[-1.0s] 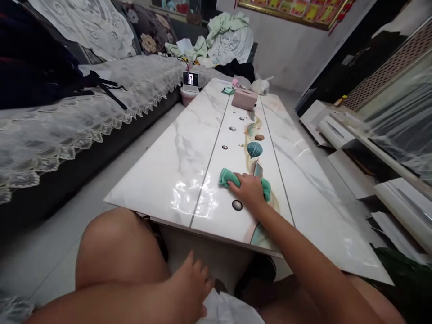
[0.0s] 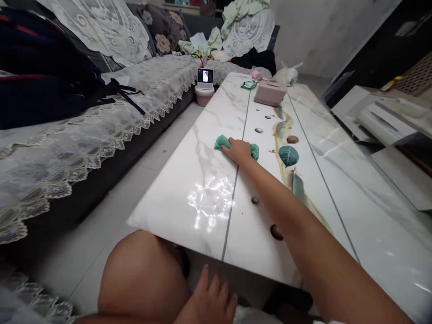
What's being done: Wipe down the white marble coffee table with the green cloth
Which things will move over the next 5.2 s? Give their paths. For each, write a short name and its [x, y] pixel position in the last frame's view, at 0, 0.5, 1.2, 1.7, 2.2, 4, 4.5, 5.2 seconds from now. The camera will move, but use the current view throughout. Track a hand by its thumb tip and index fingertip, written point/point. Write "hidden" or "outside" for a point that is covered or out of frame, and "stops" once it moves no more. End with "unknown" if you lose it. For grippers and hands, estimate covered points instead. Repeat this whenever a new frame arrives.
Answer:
green cloth: [237, 147] [233, 214] [245, 204] [244, 210] [232, 193] [218, 126] [197, 167] [189, 233]
right hand: [222, 146]/[229, 145] [215, 222]/[219, 201] [260, 210]/[256, 184] [274, 187]/[262, 179] [227, 208]/[222, 189] [205, 122]/[210, 122] [185, 176]/[187, 172] [202, 220]/[203, 194]

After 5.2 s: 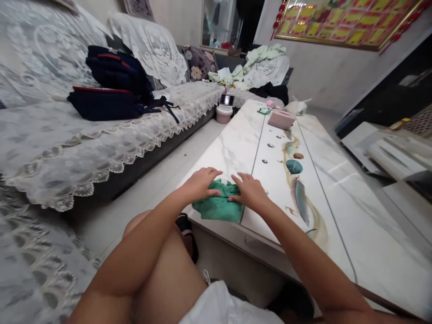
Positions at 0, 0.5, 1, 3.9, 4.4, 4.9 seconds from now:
green cloth: [219, 202] [237, 153] [229, 194] [381, 221] [287, 186] [228, 176]
left hand: [220, 197]/[222, 182] [219, 155]/[221, 150] [216, 204]/[214, 201] [380, 221]/[375, 209] unknown
right hand: [228, 196]/[229, 179] [248, 155]/[246, 151] [230, 205]/[227, 189] [371, 218]/[366, 212] [279, 185]/[274, 179] [223, 181]/[218, 172]

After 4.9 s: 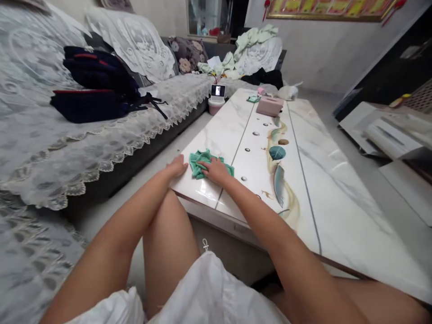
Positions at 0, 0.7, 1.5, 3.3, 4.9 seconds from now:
green cloth: [209, 166] [217, 179] [358, 174] hidden [223, 116]
left hand: [188, 164]/[182, 157] [181, 173]/[184, 158] [202, 166]/[187, 169] [199, 173]/[185, 174] [200, 174]/[185, 180]
right hand: [203, 171]/[200, 162] [214, 183]/[205, 177] [333, 168]/[343, 161] unknown

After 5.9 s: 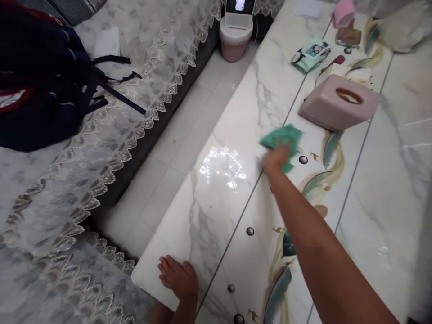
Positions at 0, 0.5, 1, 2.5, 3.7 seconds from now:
green cloth: [282, 146] [239, 152] [373, 250] [205, 192] [171, 229]
right hand: [271, 145]/[278, 140] [231, 164]/[231, 151] [366, 248]/[376, 240] [189, 198]/[188, 184] [156, 238]/[154, 223]

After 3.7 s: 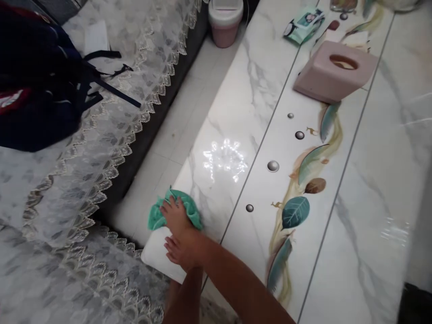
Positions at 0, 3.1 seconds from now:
green cloth: [174, 212] [182, 257]
left hand: [182, 240]/[171, 237] [147, 234]/[152, 236]
right hand: [161, 220]/[158, 206] [169, 264]/[162, 256]

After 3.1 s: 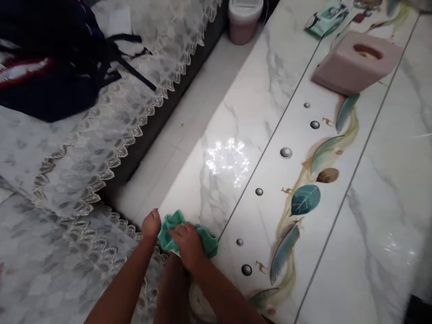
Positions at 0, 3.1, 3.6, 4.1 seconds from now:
green cloth: [186, 236] [256, 274] [159, 227] outside
left hand: [153, 210]/[156, 214] [203, 285]/[212, 267] unknown
right hand: [173, 240]/[166, 232] [256, 282]/[255, 264] [156, 238]/[153, 221] [347, 318]/[357, 309]

